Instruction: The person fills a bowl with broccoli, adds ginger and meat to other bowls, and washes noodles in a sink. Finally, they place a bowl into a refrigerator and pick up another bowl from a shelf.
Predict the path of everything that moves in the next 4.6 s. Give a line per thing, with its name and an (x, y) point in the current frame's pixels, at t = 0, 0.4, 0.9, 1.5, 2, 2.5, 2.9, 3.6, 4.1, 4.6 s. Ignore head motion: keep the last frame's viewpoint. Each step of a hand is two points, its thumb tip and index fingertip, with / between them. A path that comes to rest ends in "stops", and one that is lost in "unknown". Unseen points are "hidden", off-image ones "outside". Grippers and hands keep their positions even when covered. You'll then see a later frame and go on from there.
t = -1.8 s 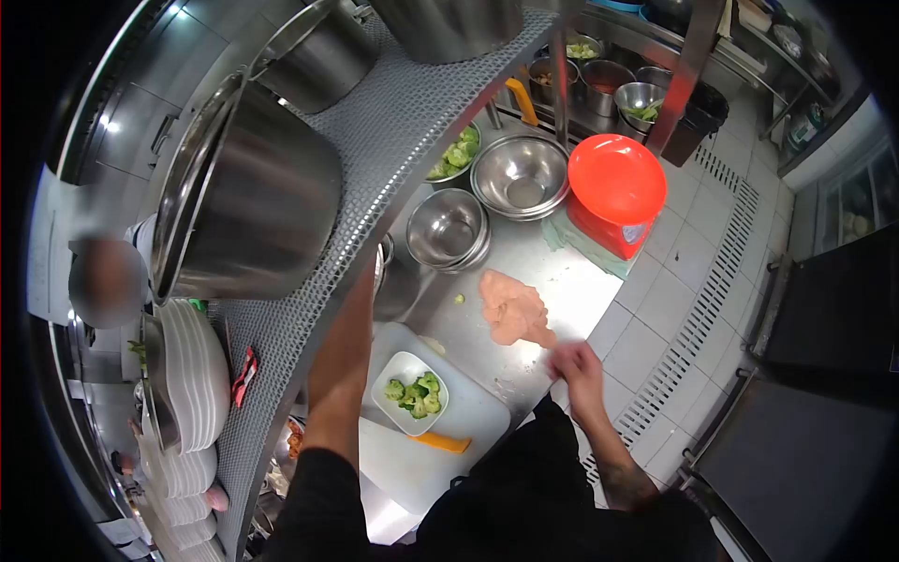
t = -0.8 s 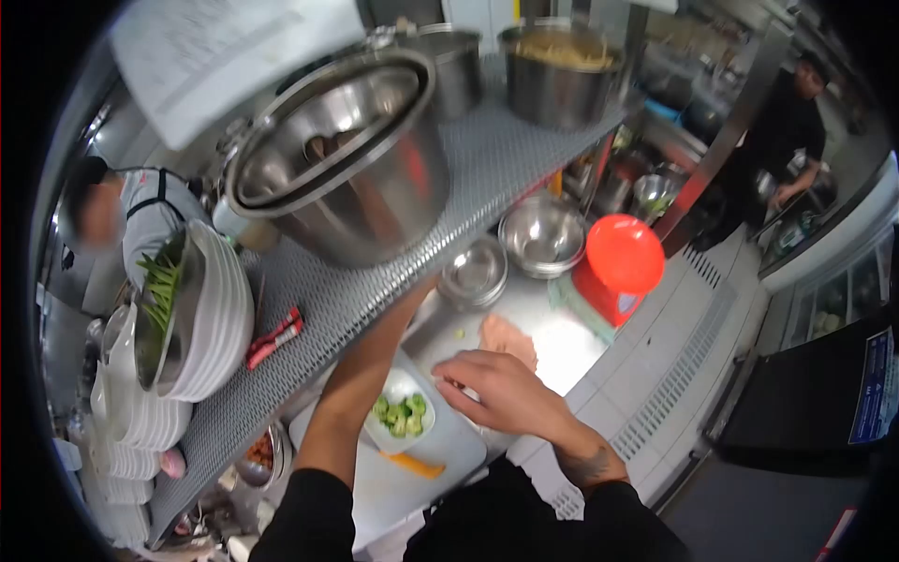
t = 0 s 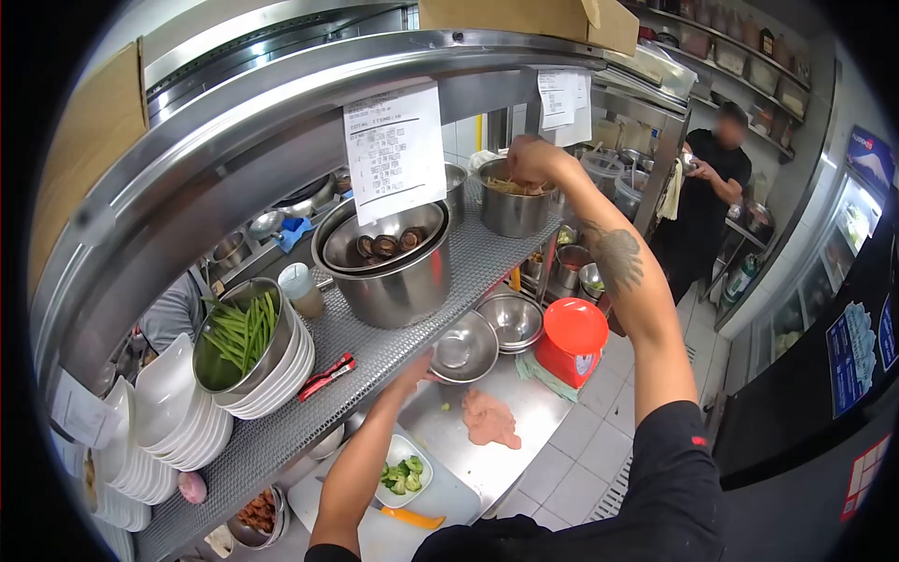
small steel bowl: (462, 347) (490, 350) (490, 349) (452, 346) stops
brass-tinted steel mixing bowl: (511, 319) (511, 319) (511, 319) (511, 319) (511, 319) (512, 313) (509, 315) (491, 370) (472, 429) (472, 429)
bunch of ginger strips: (525, 183) (518, 171) (519, 217) (557, 306) (586, 408) (576, 404) (580, 421) (488, 383) (477, 435) (475, 432)
left hand: (431, 344)/(430, 341) (461, 350)/(456, 349) (458, 351)/(458, 344) (433, 346)/(428, 350) (485, 304)/(483, 295) (476, 301)/(468, 285) (477, 295)/(473, 287) (462, 387)/(457, 379) (455, 443)/(445, 441) (456, 437)/(446, 438)
right hand: (522, 173)/(515, 173) (513, 153)/(513, 153) (529, 224)/(533, 214) (571, 312)/(571, 305) (593, 407)/(594, 403) (583, 405)/(584, 399) (588, 420)/(589, 415) (535, 285)/(538, 283) (514, 181)/(520, 176) (519, 278)/(525, 268)

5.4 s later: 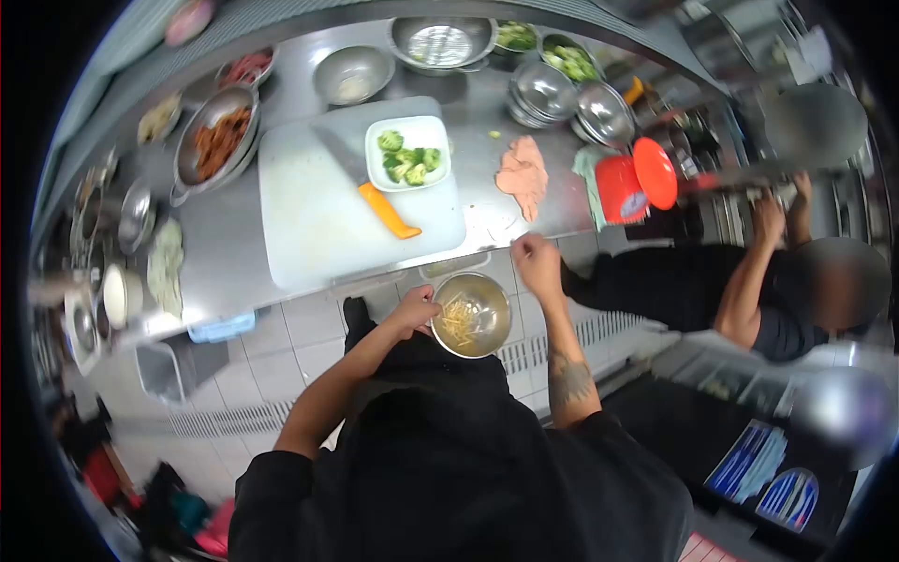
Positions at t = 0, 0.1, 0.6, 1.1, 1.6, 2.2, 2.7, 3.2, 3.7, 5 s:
brass-tinted steel mixing bowl: (471, 315) (472, 315) (473, 278) (471, 277) (480, 274) (481, 277) (438, 332) (214, 300) (229, 226) (229, 226)
bunch of ginger strips: (458, 322) (461, 324) (467, 281) (467, 281) (477, 280) (475, 280) (436, 329) (227, 300) (240, 228) (240, 228)
bunch of ginger strips: (461, 316) (463, 319) (468, 277) (468, 277) (478, 276) (475, 275) (435, 324) (228, 295) (243, 224) (243, 224)
steel colander of fried meat: (216, 138) (216, 138) (216, 138) (216, 138) (216, 138) (216, 138) (216, 138) (216, 138) (210, 143) (260, 121)
left hand: (440, 304)/(433, 299) (444, 309)/(438, 303) (455, 298)/(448, 292) (453, 297)/(446, 287) (461, 294)/(454, 282) (461, 297)/(454, 286) (407, 351)/(402, 350) (209, 337)/(209, 338) (187, 330)/(188, 327) (166, 289)/(164, 286)
right hand: (511, 249)/(514, 249) (525, 219)/(528, 220) (527, 214)/(531, 211) (522, 214)/(522, 207) (526, 224)/(531, 219) (518, 229)/(517, 220) (444, 328)/(439, 320) (247, 203)/(251, 201) (232, 110)/(250, 110) (312, 138)/(312, 149)

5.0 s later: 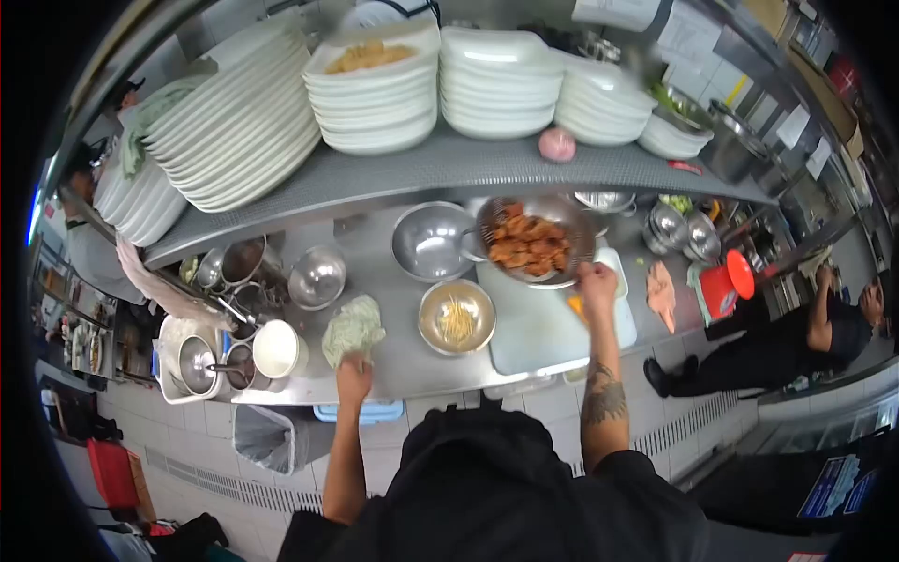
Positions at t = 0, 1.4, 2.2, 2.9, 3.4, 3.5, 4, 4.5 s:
steel colander of fried meat: (534, 239) (436, 229) stops
left hand: (365, 362)/(361, 358) (538, 375)/(544, 363) (590, 402)/(591, 392) (595, 404)/(594, 394) (604, 405)/(604, 396) (605, 406)/(607, 397) (537, 422)/(537, 401) (535, 426)/(533, 421)
right hand: (580, 261)/(577, 268) (585, 345)/(584, 344) (810, 127)/(799, 123) (810, 128)/(800, 122) (810, 129)/(797, 128) (817, 143)/(808, 137) (631, 359)/(625, 338) (604, 439)/(602, 434)

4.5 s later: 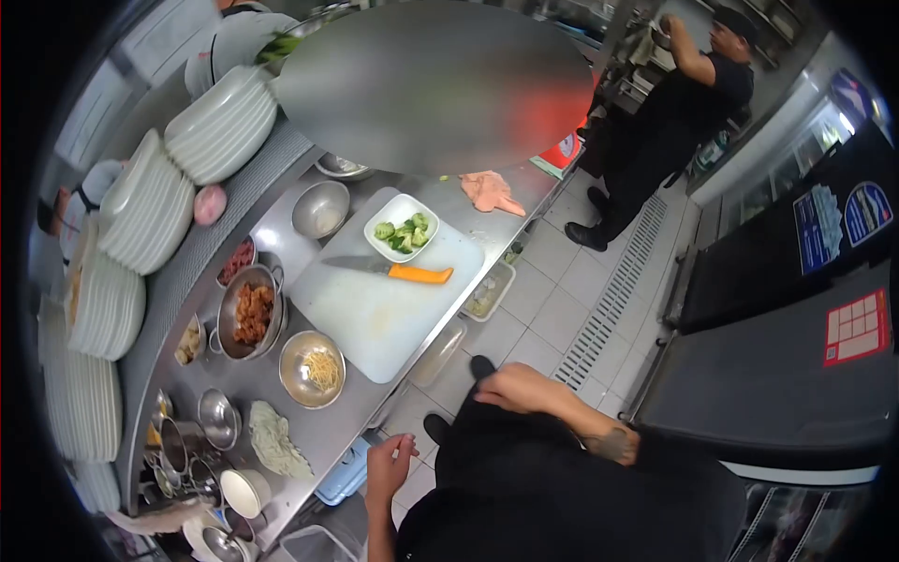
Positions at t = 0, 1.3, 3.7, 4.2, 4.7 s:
steel mixing bowl with white residue: hidden (481, 109) (651, 406) (657, 407) (657, 379)
left hand: (411, 433)/(410, 427) (474, 90)/(470, 82) (660, 405)/(655, 410) (669, 407)/(663, 413) (671, 383)/(669, 392)
right hand: (488, 400)/(486, 393) (680, 210)/(677, 206) (709, 258)/(699, 253) (710, 257)/(699, 253) (713, 231)/(704, 229)

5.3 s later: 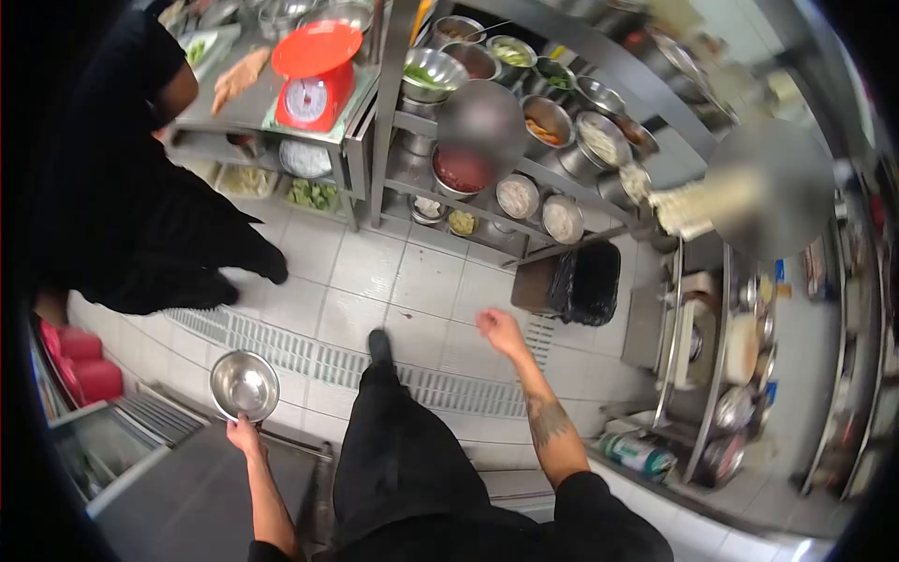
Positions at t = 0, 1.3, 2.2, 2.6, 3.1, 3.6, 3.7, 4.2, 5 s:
steel mixing bowl with white residue: (244, 386) (291, 219) (495, 207) (456, 245) (447, 265) (466, 251) (470, 246) (497, 231) (497, 235)
small shiny steel bowl: hidden hidden hidden (499, 151) (549, 148) (529, 164) stops
left hand: (240, 407)/(242, 404) (302, 252)/(294, 251) (446, 205)/(440, 202) (444, 261)/(443, 259) (435, 281)/(434, 278) (452, 266)/(453, 268) (456, 261)/(457, 264) (482, 244)/(480, 250) (482, 251)/(480, 257)
right hand: (477, 315)/(477, 315) (573, 206)/(578, 202) (515, 199)/(514, 196) (527, 152)/(537, 152) (572, 157)/(575, 156) (496, 147)/(497, 133) (496, 147)/(498, 132) (504, 141)/(500, 139) (504, 148)/(499, 144)

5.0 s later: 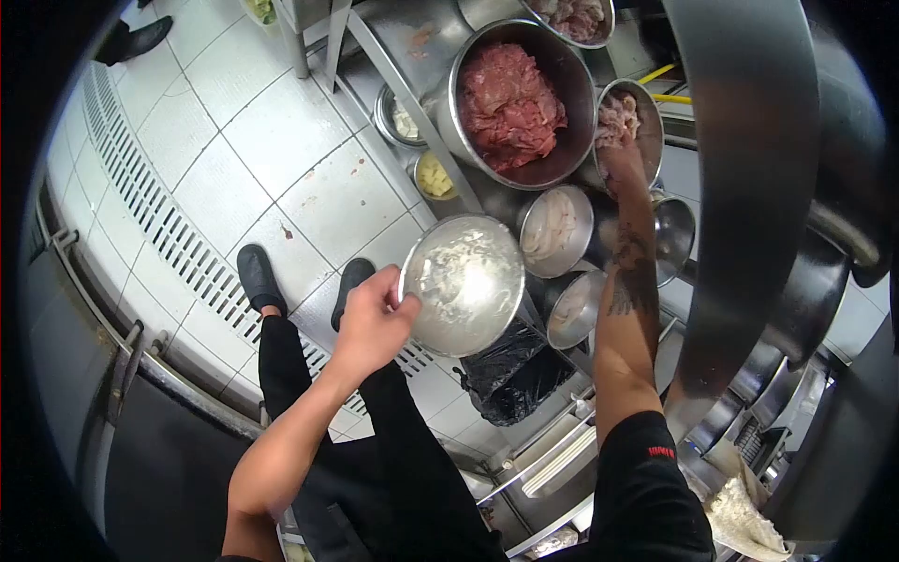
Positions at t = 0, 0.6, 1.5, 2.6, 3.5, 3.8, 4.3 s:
steel mixing bowl with white residue: (462, 285) (508, 267) (464, 289) (445, 278) (465, 285) (469, 274) (461, 268)
handful of pale raw meat slices: (614, 140) (556, 256) (453, 280) (435, 270) (454, 284) (458, 268) (452, 261)
handful of pale raw meat slices: hidden hidden (621, 91) (619, 119) (471, 256) (478, 244) (469, 236)
left hand: (409, 295)/(395, 303) (464, 276)/(442, 280) (413, 301)/(396, 292) (396, 287)/(377, 278) (416, 293)/(408, 292) (410, 282)/(406, 283) (406, 280)/(396, 280)
right hand: (602, 126)/(599, 114) (551, 254)/(547, 234) (603, 94)/(612, 94) (617, 94)/(608, 87) (542, 281)/(550, 251) (601, 148)/(616, 124) (589, 130)/(610, 124)

